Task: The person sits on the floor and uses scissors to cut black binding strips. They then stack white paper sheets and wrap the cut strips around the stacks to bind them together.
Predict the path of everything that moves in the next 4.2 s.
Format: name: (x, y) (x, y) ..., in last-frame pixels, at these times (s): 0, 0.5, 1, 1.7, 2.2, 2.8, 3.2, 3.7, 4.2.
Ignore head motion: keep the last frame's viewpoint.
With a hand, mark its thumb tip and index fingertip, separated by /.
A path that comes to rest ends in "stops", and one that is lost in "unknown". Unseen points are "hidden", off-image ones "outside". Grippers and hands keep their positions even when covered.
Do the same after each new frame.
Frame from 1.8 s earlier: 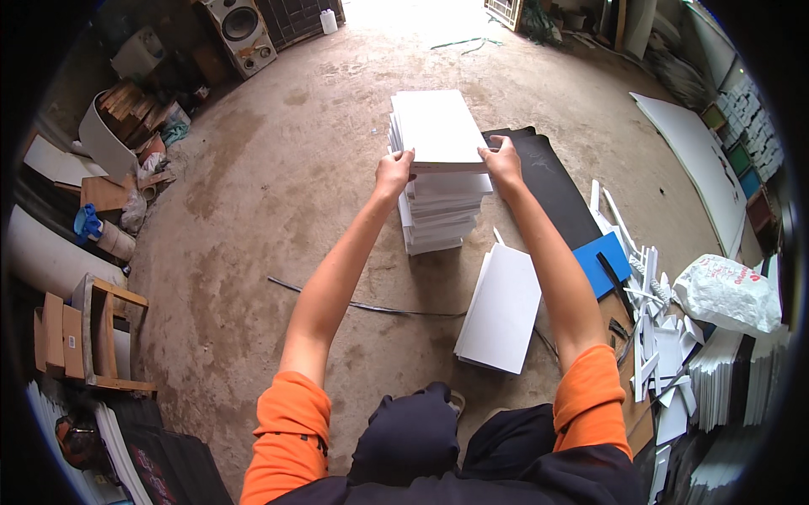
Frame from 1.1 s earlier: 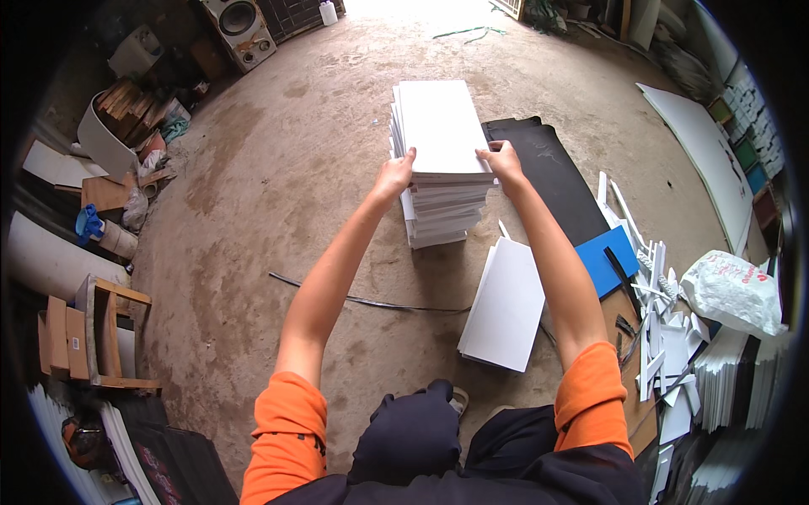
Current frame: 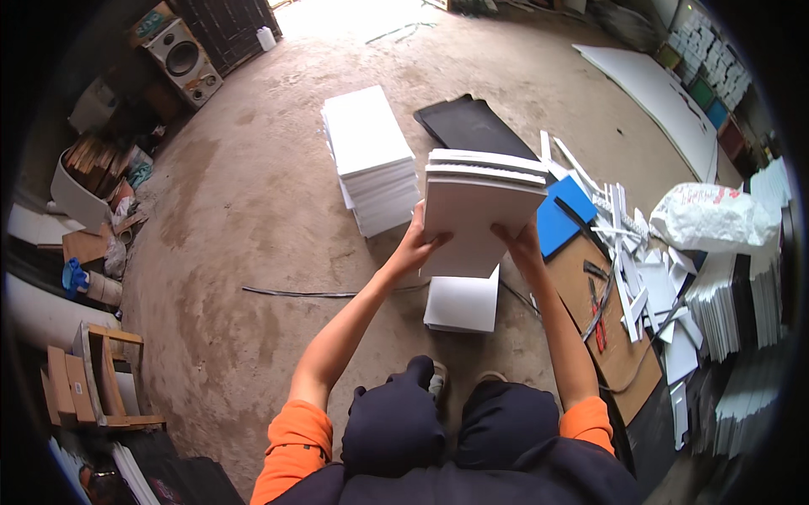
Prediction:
batch of white sheets: (478, 212) (469, 248) (465, 275) (465, 272) (466, 280) stops
batch of white sheets: (367, 129) (367, 129) (367, 129) (367, 129) (367, 129) (363, 127) (362, 131) (367, 142) (498, 205)
left hand: (450, 235)/(440, 198) (447, 277)/(436, 243) (450, 281)/(435, 261) (455, 251)/(436, 227) (354, 198)/(346, 190) (344, 161)/(335, 160) (350, 170)/(349, 173) (346, 164)/(351, 173) (450, 261)/(445, 227)
right hand: (489, 230)/(515, 195) (477, 285)/(496, 254) (487, 282)/(494, 282) (488, 257)/(515, 244) (454, 185)/(467, 167) (405, 145)/(420, 128) (401, 152)/(421, 137) (406, 158)/(426, 145) (514, 223)/(526, 197)

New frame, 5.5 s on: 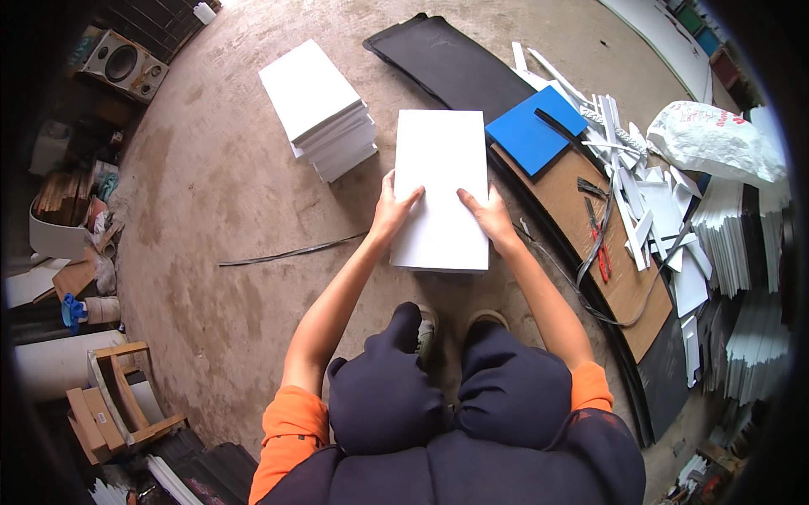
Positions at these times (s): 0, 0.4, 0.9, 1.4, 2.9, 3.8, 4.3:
batch of white sheets: (440, 189) (442, 191) (450, 217) (450, 217) (450, 217) (450, 217) hidden
batch of white sheets: (308, 88) (308, 88) (308, 88) (306, 89) (442, 126) (477, 168) (450, 172)
left hand: (421, 188)/(396, 173) (421, 192)/(399, 173) (292, 145)/(283, 138) (294, 135)/(288, 129) (401, 177)/(379, 124) (443, 199)/(417, 156) (433, 159)/(418, 140)
right hand: (457, 192)/(475, 189) (458, 197)/(495, 174) (357, 99)/(370, 85) (358, 88)/(371, 73) (473, 170)/(495, 125) (492, 203)/(512, 160) (478, 149)/(486, 148)

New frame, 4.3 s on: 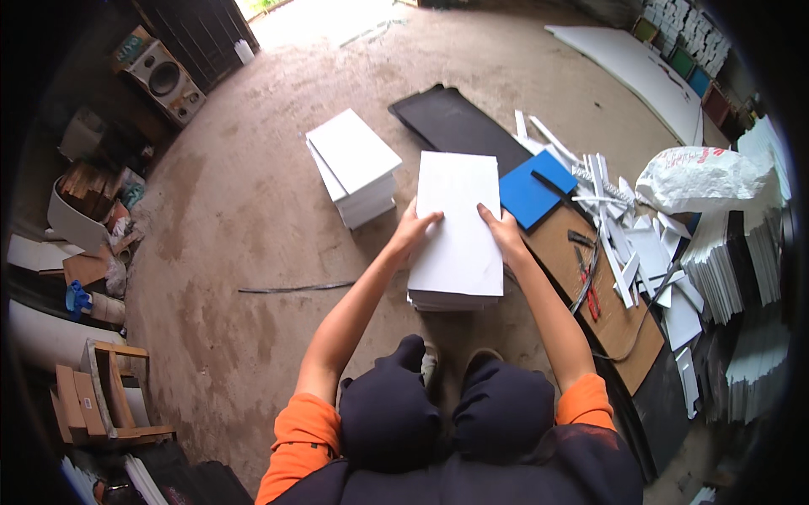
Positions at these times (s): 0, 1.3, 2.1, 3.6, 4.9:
stack of white sheets: (451, 300) (456, 239) (473, 239) (440, 266) (446, 238)
left hand: (442, 211)/(431, 195) (404, 248)/(415, 247) (430, 249)/(423, 259) (413, 258)/(377, 245) (405, 244)/(380, 232)
right hand: (480, 203)/(486, 204) (479, 238)/(502, 223) (500, 240)/(500, 215) (462, 254)/(485, 236) (492, 237)/(513, 206)

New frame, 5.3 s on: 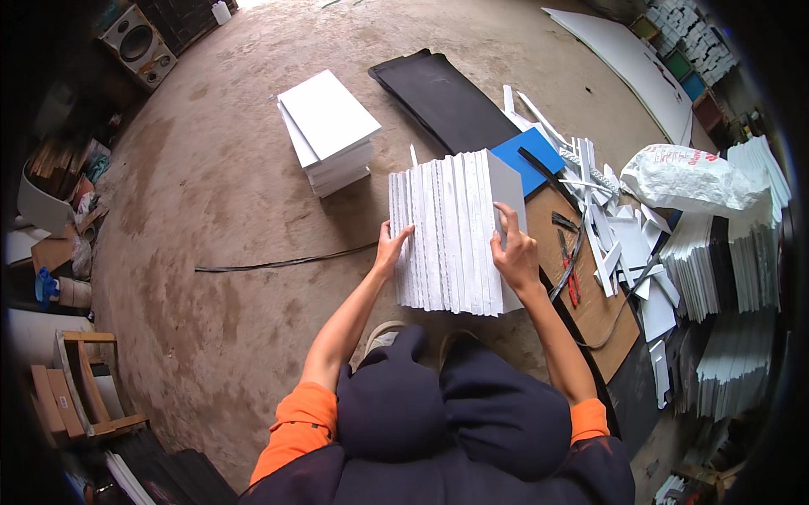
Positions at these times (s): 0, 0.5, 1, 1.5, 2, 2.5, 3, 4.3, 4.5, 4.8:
stack of white sheets: (453, 232) (437, 225) (417, 232) (426, 233) (435, 231) (423, 228) stops
black binding strip: (301, 260) (301, 260) (301, 260) (301, 260) (301, 260) (301, 260) (301, 260) (311, 264) (310, 268) (360, 236)
left hand: (411, 228)/(397, 223) (401, 218)/(386, 223) (386, 221)/(399, 221) (360, 230)/(364, 223) (387, 233)/(367, 202) (348, 237)/(347, 229) (334, 255)/(338, 256) (347, 260)/(341, 255) (350, 257)/(343, 255) (367, 220)/(363, 233)
right hand: (499, 234)/(502, 203) (461, 234)/(459, 198) (424, 243)/(422, 208) (479, 226)/(469, 215) (449, 222)/(463, 208) (474, 245)/(481, 232) (470, 252)/(470, 236) (489, 255)/(494, 259) (497, 275)/(499, 277) (497, 232)/(502, 239)

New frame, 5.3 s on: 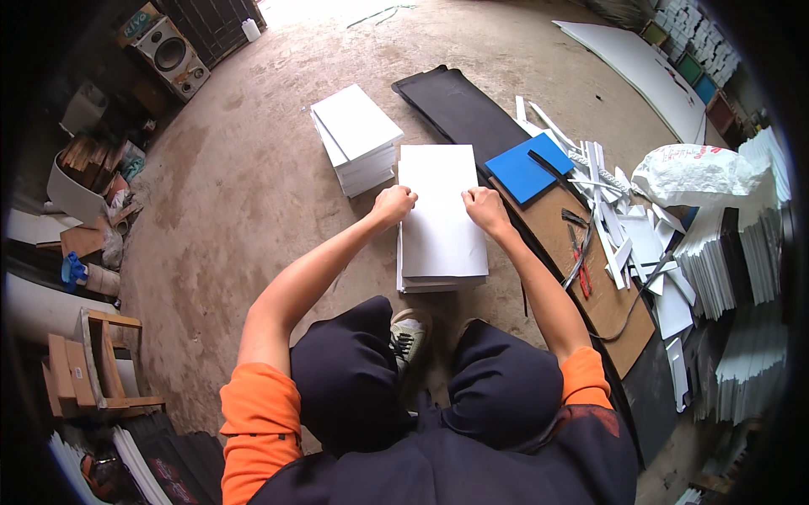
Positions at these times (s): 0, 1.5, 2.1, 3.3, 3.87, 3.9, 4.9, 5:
black binding strip: (412, 199) (435, 179) (450, 199) (452, 194) (455, 202) (455, 201) (438, 170) (447, 184)
left hand: (415, 199)/(410, 208) (437, 181)/(429, 186) (456, 189)/(446, 186) (436, 192)/(425, 191) (423, 195)/(414, 196) (419, 192)/(411, 193) (499, 226)/(505, 206) (528, 232)/(531, 217)
right hand: (466, 193)/(469, 200) (475, 185)/(480, 201) (468, 200)/(454, 187) (480, 182)/(486, 187) (493, 199)/(501, 206) (497, 198)/(505, 207) (542, 235)/(544, 210) (571, 244)/(577, 224)

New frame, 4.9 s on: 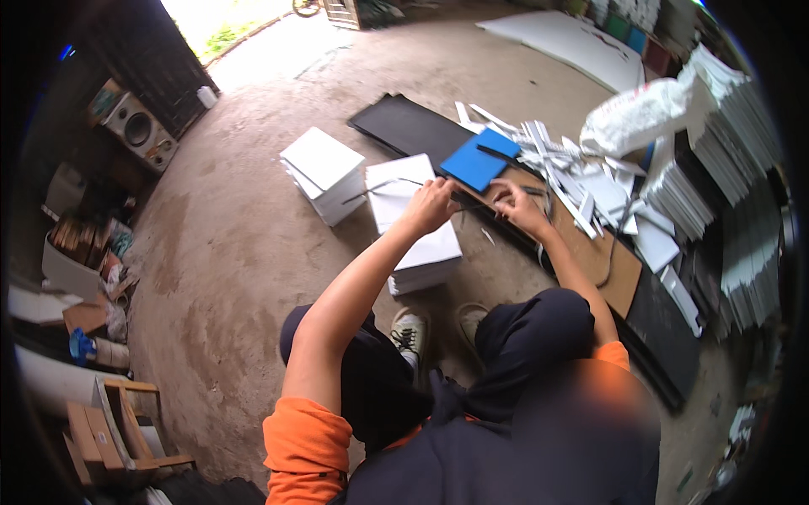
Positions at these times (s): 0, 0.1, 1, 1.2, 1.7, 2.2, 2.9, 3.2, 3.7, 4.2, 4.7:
bundle of black binding strips: (547, 208) (547, 208) (545, 246) (558, 223) (549, 142) (506, 142) (509, 152) stops
left hand: (457, 207)/(458, 190) (483, 205)/(483, 192) (540, 250)/(540, 251) (558, 223)/(556, 224) (541, 141)/(541, 139) (504, 154)/(493, 148) (507, 156)/(503, 151) stops
right hand: (498, 206)/(494, 185) (527, 207)/(527, 189) (543, 257)/(553, 241) (559, 233)/(570, 216) (557, 140)/(568, 116) (514, 139)/(530, 116) (520, 152)/(531, 121) stops

